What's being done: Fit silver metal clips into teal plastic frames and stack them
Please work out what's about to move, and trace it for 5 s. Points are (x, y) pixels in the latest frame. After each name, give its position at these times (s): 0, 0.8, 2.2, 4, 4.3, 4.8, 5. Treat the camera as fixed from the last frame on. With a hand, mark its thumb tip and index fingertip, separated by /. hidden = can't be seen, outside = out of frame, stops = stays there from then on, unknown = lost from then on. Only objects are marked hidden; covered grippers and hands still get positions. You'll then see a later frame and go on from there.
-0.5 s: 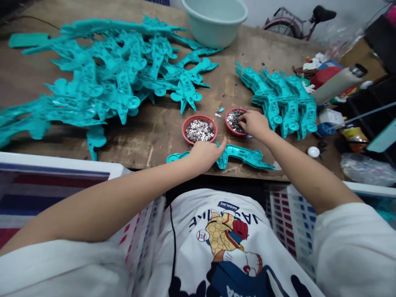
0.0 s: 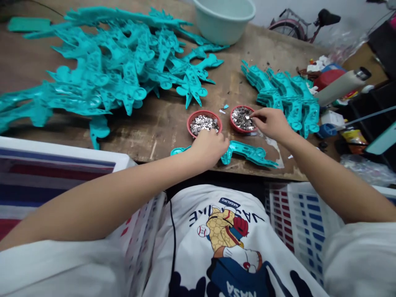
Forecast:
left hand: (218, 150)/(223, 142) (225, 163)/(235, 155) (209, 122)/(212, 126) (228, 166)/(236, 149) (225, 166)/(234, 149) (227, 164)/(232, 148) (222, 163)/(232, 148)
right hand: (253, 119)/(248, 118) (251, 148)/(247, 148) unknown

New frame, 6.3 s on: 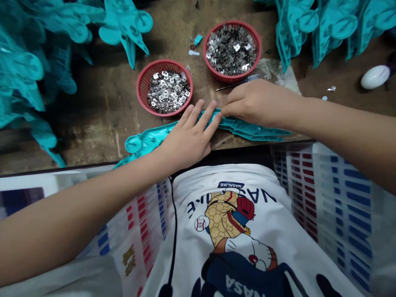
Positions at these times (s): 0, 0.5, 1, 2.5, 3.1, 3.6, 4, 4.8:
thin metal tool: (235, 83) (235, 83) hidden (238, 85) (236, 115) (236, 117) (245, 98) (247, 88)
left hand: (212, 145)/(223, 112) (206, 143)/(220, 113) (204, 143)/(219, 112) stops

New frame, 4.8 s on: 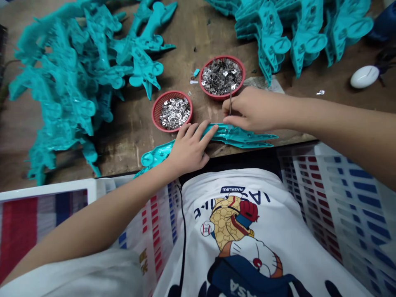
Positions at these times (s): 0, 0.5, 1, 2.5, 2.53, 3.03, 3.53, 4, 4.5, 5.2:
teal plastic frame: (207, 135) (207, 135) (209, 134) (195, 142) (195, 141) (197, 142) (204, 137) (205, 140) (205, 140) hidden
teal plastic frame: hidden hidden hidden hidden hidden hidden hidden hidden outside (191, 140)
thin metal tool: (230, 104) hidden hidden hidden hidden (236, 115) stops
left hand: (204, 151)/(215, 126) (212, 158)/(213, 122) (210, 131)/(214, 124) (188, 113)/(189, 114) (181, 112)/(183, 113) (181, 157)/(174, 140) (168, 139)/(160, 137) (88, 73)/(68, 53) (29, 44)/(23, 10) (148, 145)/(156, 125)
right hand: (223, 119)/(226, 118) (227, 123)/(228, 123) (225, 124)/(225, 127) (218, 144)/(218, 126) (218, 146)/(217, 124) (226, 146)/(215, 130) (235, 139)/(225, 121) (234, 129)/(226, 114) (222, 112)/(223, 112) (237, 144)/(225, 133)

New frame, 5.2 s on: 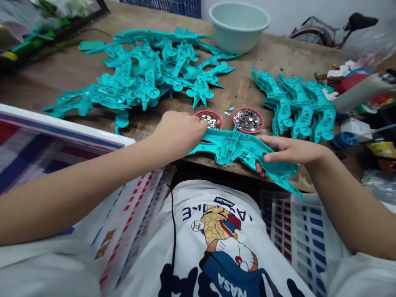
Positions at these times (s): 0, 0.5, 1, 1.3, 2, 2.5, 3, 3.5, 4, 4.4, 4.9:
teal plastic frame: (229, 146) (222, 150) (222, 149) (222, 149) (223, 148) (225, 148) stops
left hand: (196, 136)/(203, 127) (199, 150)/(196, 147) (198, 149)/(198, 148) (198, 148)/(199, 148) (198, 151)/(197, 147) (198, 149)/(194, 145) (197, 150)/(194, 144) (198, 125)/(192, 126) (199, 125)/(200, 125) (228, 127)/(226, 128) (238, 141)/(237, 140)
right hand: (260, 159)/(246, 153) (250, 148)/(247, 138) (252, 122)/(251, 121) (254, 119)/(252, 121) (242, 145)/(242, 147) (247, 151)/(248, 153) (249, 151)/(248, 154) (253, 142)/(247, 144) (250, 139)/(246, 140) (243, 134)/(236, 132) (246, 134)/(242, 134)

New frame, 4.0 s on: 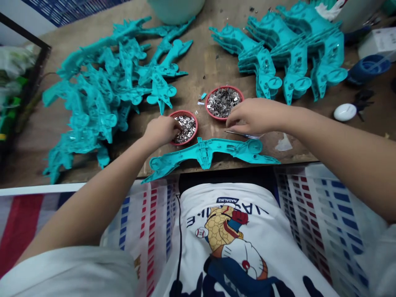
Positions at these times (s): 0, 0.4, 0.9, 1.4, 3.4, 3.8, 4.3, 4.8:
left hand: (175, 132)/(178, 131) (194, 129)/(195, 129) (210, 142)/(212, 139) (193, 123)/(196, 115) (171, 127)/(171, 125) (197, 136)/(198, 141) (219, 162)/(220, 138) (214, 162)/(225, 139)
right hand: (231, 128)/(228, 130) (214, 131)/(206, 131) (216, 130)/(213, 131) (202, 115)/(205, 118) (217, 134)/(212, 137) (210, 135)/(198, 134) (221, 128)/(216, 132) (222, 141)/(222, 145)

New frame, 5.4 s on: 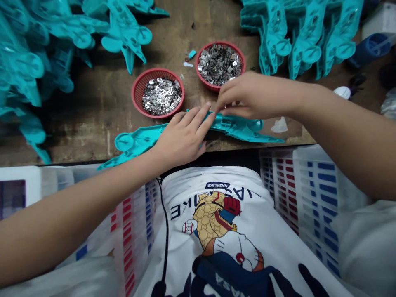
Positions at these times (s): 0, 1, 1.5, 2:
thin metal tool: hidden (219, 113) (228, 122) (225, 120)
left hand: (202, 143)/(218, 115) (199, 140)/(206, 124) (196, 142)/(215, 112) (198, 140)/(211, 112)
right hand: (219, 108)/(219, 111) (232, 121)/(233, 116) (238, 125)/(244, 127) (236, 125)/(238, 123)

